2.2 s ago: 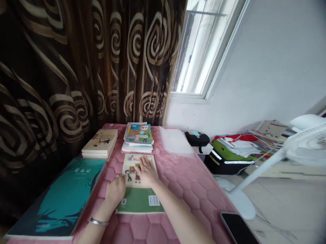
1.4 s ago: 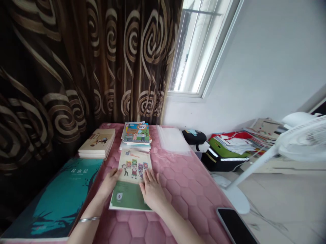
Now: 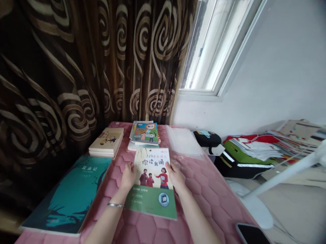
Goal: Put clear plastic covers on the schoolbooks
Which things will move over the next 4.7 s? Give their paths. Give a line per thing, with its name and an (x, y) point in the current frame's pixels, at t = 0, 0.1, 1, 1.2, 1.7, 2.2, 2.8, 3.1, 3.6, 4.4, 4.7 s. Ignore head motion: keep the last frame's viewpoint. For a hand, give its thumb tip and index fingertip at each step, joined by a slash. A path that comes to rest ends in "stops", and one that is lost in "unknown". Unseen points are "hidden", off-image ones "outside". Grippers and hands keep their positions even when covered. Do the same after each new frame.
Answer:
left hand: (133, 166)/(133, 163) (134, 166)/(133, 162) (148, 187)/(146, 173) (144, 186)/(142, 173) (142, 187)/(143, 173) (140, 191)/(142, 177) (141, 209)/(146, 202) (129, 206)/(134, 200) (128, 205)/(133, 201) stops
right hand: (167, 162)/(163, 162) (167, 163)/(164, 163) (166, 167)/(165, 163) (166, 167)/(164, 164) (141, 190)/(145, 175) (160, 195)/(158, 182) (152, 210)/(149, 209) (171, 212)/(168, 211) (177, 211)/(171, 209) (172, 211)/(169, 207) (171, 205)/(168, 202)

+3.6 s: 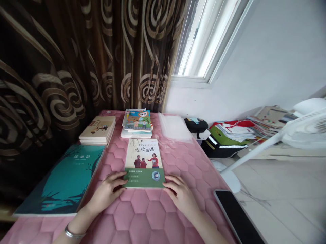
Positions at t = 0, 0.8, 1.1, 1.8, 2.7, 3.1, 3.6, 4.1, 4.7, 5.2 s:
left hand: (122, 186)/(127, 183) (124, 186)/(128, 184) (124, 187)/(128, 184) (117, 184)/(124, 181) (122, 157)/(126, 152) (141, 173)/(145, 170) (137, 170)/(140, 171) (119, 170)/(122, 169) (141, 170)/(145, 169) (122, 170)/(125, 170)
right hand: (167, 186)/(162, 185) (163, 186)/(160, 184) (162, 182)/(159, 180) (151, 145)/(152, 143) (168, 160)/(168, 163) (167, 161)/(169, 157) (151, 170)/(150, 170) (173, 170)/(165, 166) (147, 173)/(146, 171) (171, 170)/(164, 165)

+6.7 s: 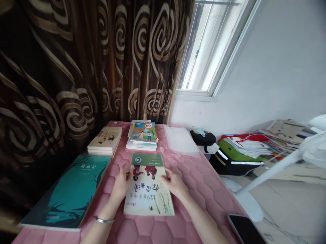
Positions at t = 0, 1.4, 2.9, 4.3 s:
cream and green schoolbook with red-clothed figures in a clear cover: (148, 181) (147, 174) (147, 174) (150, 179)
left hand: (130, 174)/(128, 164) (141, 203)/(146, 199) (132, 202)/(133, 202) (121, 178)/(127, 177)
right hand: (162, 176)/(162, 169) (149, 204)/(149, 201) (163, 203)/(160, 201) (173, 172)/(176, 177)

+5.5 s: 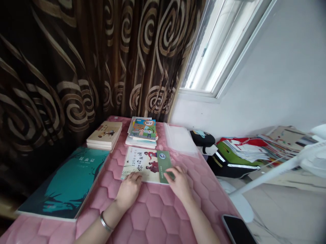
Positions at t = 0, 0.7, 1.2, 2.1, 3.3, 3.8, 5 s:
cream and green schoolbook with red-clothed figures in a clear cover: (148, 165) (149, 165) (148, 165) (148, 164) (150, 169) (148, 172) (147, 170)
left hand: (138, 181)/(143, 178) (129, 177)/(131, 179) (122, 175)/(123, 179) (129, 178)/(131, 180) (119, 172)/(123, 168) (132, 174)/(136, 167) (148, 180)/(149, 188)
right hand: (165, 174)/(165, 174) (165, 183)/(162, 182) (173, 184)/(169, 182) (168, 182)/(167, 183) (157, 158)/(161, 156) (160, 172)/(165, 177) (168, 167)/(166, 172)

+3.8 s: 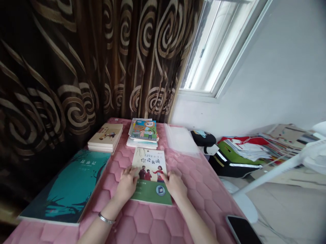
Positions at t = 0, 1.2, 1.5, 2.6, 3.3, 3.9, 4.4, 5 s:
cream and green schoolbook with red-clothed figures in a clear cover: (150, 174) (149, 172) (149, 172) (149, 172) (148, 172) (151, 168) (151, 169) (156, 163)
left hand: (134, 176)/(138, 169) (150, 183)/(151, 191) (148, 179)/(147, 191) (152, 190)/(156, 191) (134, 172)/(133, 167) (138, 169)/(137, 164) (137, 169)/(137, 167) (135, 168)/(137, 166)
right hand: (162, 174)/(167, 179) (170, 169)/(168, 174) (170, 169)/(169, 177) (170, 169)/(168, 174) (160, 177)/(160, 170) (165, 169)/(162, 169) (167, 169)/(163, 170) (173, 169)/(170, 165)

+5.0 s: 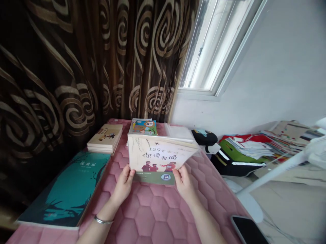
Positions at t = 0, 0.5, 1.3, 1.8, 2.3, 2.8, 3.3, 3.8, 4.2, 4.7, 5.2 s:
cream and green schoolbook with red-clothed figures in a clear cover: (156, 163) (158, 166) (151, 168) (150, 173) (129, 176) (70, 186) (75, 185) (75, 185) (70, 184) stops
left hand: (135, 169)/(138, 166) (134, 171)/(135, 170) (133, 169)/(133, 170) (135, 173)/(134, 173) (106, 176)/(106, 177) (39, 192)/(45, 191) (43, 190)/(49, 186) (43, 193)/(44, 184) (102, 187)/(109, 174) (143, 181)/(143, 172) (143, 180)/(143, 171)
right hand: (174, 169)/(171, 165) (172, 171)/(170, 170) (168, 172)/(167, 175) (165, 173)/(165, 179) (145, 179)/(146, 184) (84, 191)/(86, 196) (87, 191)/(95, 182) (86, 192)/(96, 179) (130, 183)/(127, 177) (176, 159)/(174, 159) (178, 147)/(178, 145)

